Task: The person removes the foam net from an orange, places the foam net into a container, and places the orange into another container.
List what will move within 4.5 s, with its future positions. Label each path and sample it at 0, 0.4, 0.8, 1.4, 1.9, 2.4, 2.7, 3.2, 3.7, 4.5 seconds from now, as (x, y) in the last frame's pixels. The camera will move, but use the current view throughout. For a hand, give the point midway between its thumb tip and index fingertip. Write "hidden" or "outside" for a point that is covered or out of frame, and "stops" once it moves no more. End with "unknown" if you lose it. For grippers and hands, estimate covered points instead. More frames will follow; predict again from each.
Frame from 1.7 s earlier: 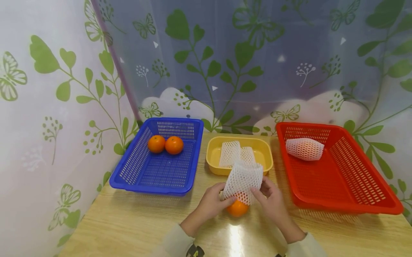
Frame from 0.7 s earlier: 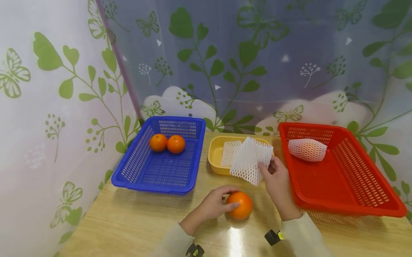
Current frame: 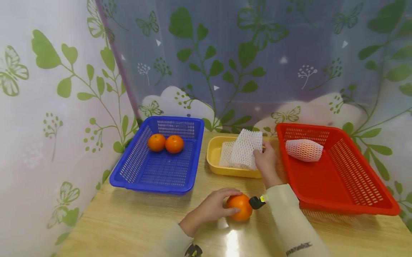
orange: (239, 208) (239, 207) (239, 207) (238, 207) (238, 207) (238, 207) (238, 207) (237, 212) (225, 216) (187, 185)
white foam net: (247, 149) (245, 151) (249, 153) (245, 155) (246, 156) (243, 156) (245, 156) (252, 155) stops
left hand: (239, 198) (238, 197) (238, 198) (238, 198) (236, 198) (237, 198) (238, 198) (239, 204) (227, 209) (188, 178)
right hand: (255, 145) (255, 145) (248, 141) (236, 154) (237, 160) (237, 155) (242, 147) (230, 149) (204, 152) (194, 156)

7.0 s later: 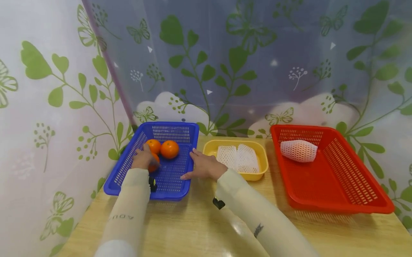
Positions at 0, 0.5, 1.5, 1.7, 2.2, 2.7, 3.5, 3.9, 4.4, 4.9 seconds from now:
left hand: (156, 153) (159, 151) (158, 147) (156, 144) (155, 129) (182, 128) (252, 163) (278, 175) (290, 183) (289, 186)
right hand: (188, 162) (188, 162) (187, 162) (188, 161) (204, 157) (239, 160) (295, 148) (292, 144) (289, 147) (296, 151)

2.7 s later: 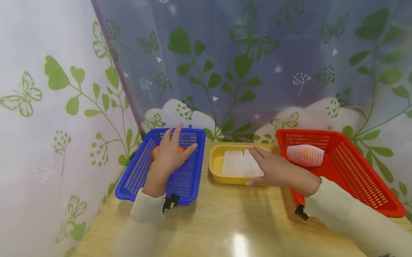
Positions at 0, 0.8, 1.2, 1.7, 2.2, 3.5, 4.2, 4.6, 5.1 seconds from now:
orange: (308, 155) (308, 155) (308, 155) (306, 155) (310, 158) (315, 166) (307, 173) (287, 174) (261, 178)
white foam net: (305, 155) (305, 155) (305, 155) (301, 153) (305, 156) (311, 166) (304, 171) (286, 171) (261, 177)
left hand: (190, 134) (260, 167) (285, 179) (298, 187) (297, 190) (296, 190) (288, 181) (269, 163) (255, 172)
right hand: (246, 164) (302, 152) (298, 148) (295, 151) (302, 155) (304, 159) (301, 167) (284, 168) (259, 176)

